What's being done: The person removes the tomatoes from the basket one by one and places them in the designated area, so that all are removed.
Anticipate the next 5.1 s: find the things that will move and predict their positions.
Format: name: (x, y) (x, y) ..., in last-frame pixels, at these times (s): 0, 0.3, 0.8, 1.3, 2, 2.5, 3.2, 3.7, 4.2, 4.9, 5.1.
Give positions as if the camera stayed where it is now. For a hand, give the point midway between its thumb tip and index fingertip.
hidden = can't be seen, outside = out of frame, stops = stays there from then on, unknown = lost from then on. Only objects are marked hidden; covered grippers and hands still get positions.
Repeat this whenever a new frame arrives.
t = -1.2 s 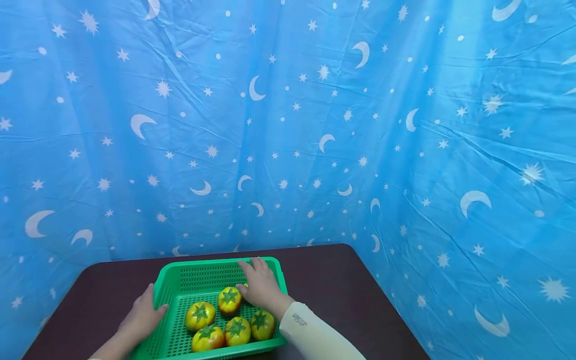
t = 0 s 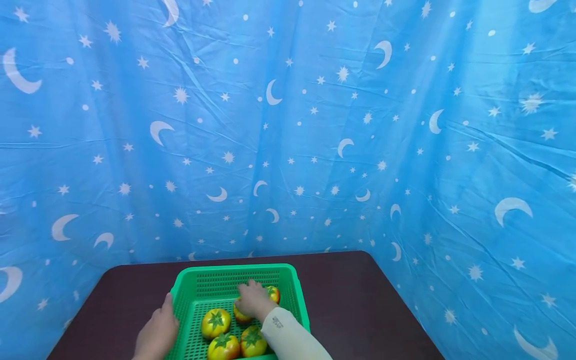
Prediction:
yellow-red tomato: (243, 311) (243, 311) (242, 311) (244, 303) (251, 280) (263, 263) (292, 253) (306, 262) (309, 272) (310, 284) (310, 286)
right hand: (228, 297) (226, 305) (227, 314) (230, 305) (238, 281) (250, 264) (280, 253) (295, 261) (298, 273) (299, 284) (299, 287)

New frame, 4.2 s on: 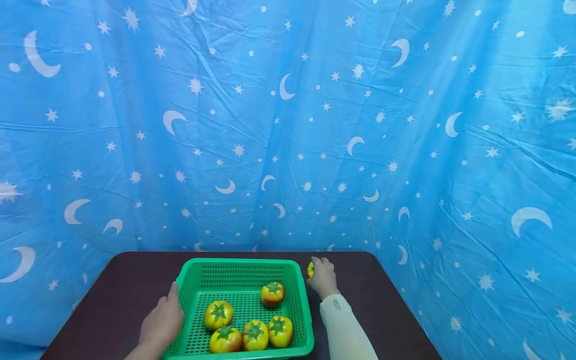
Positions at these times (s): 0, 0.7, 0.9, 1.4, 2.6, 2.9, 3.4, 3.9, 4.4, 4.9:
yellow-red tomato: (315, 270) (315, 282) (315, 285) (313, 287) stops
right hand: (303, 270) (304, 281) (303, 284) (303, 285) (299, 286) (299, 281) (300, 267) (285, 246) (266, 248) (256, 253)

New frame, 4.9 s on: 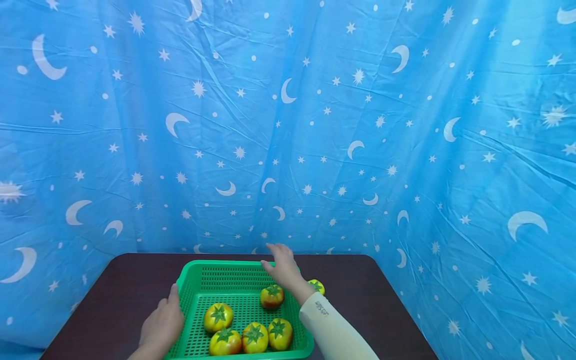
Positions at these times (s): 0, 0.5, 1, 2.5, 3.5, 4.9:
right hand: (256, 254) (244, 273) (238, 279) (260, 294) (261, 295) unknown

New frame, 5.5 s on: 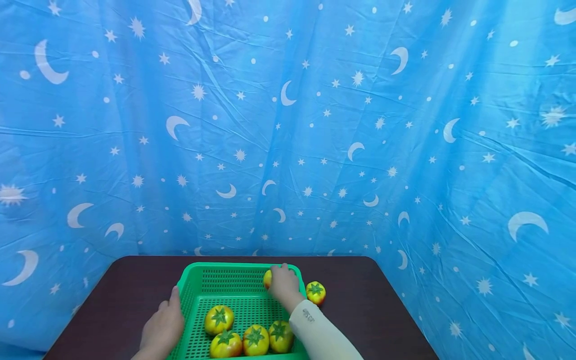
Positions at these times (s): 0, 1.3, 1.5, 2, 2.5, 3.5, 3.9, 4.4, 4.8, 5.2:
yellow-red tomato: (273, 280) (288, 263) (297, 262) (312, 262) (327, 266) (335, 279) (335, 284) (334, 289) stops
right hand: (263, 283) (279, 263) (287, 262) (304, 263) (318, 267) (328, 280) (328, 284) (326, 289) (326, 293) (326, 294)

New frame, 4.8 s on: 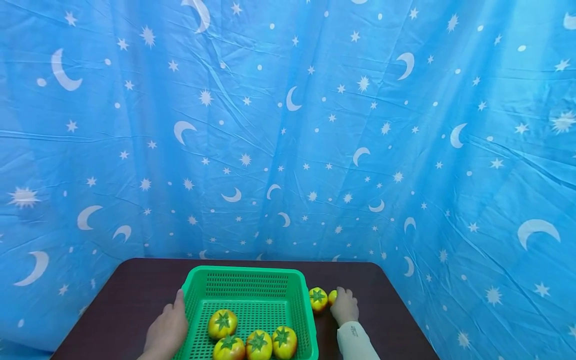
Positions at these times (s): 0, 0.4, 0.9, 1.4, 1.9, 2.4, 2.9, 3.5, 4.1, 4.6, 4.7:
right hand: (330, 299) (330, 300) (330, 299) (329, 291) (311, 266) (287, 258) (268, 257) (244, 266) (223, 282) (212, 298) (210, 300)

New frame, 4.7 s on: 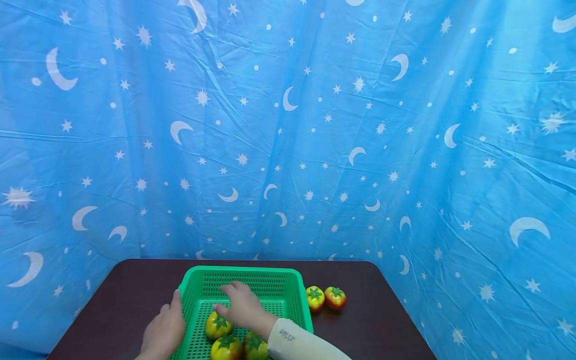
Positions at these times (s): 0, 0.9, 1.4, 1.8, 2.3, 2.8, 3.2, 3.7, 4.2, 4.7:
yellow-red tomato: (219, 324) (219, 324) (219, 323) (219, 323) (219, 323) (224, 317) (232, 305) (248, 293) (263, 287) (286, 280)
right hand: (207, 300) (193, 329) (202, 326) (206, 324) (206, 325) (212, 319) (221, 307) (236, 295) (252, 289) (275, 281)

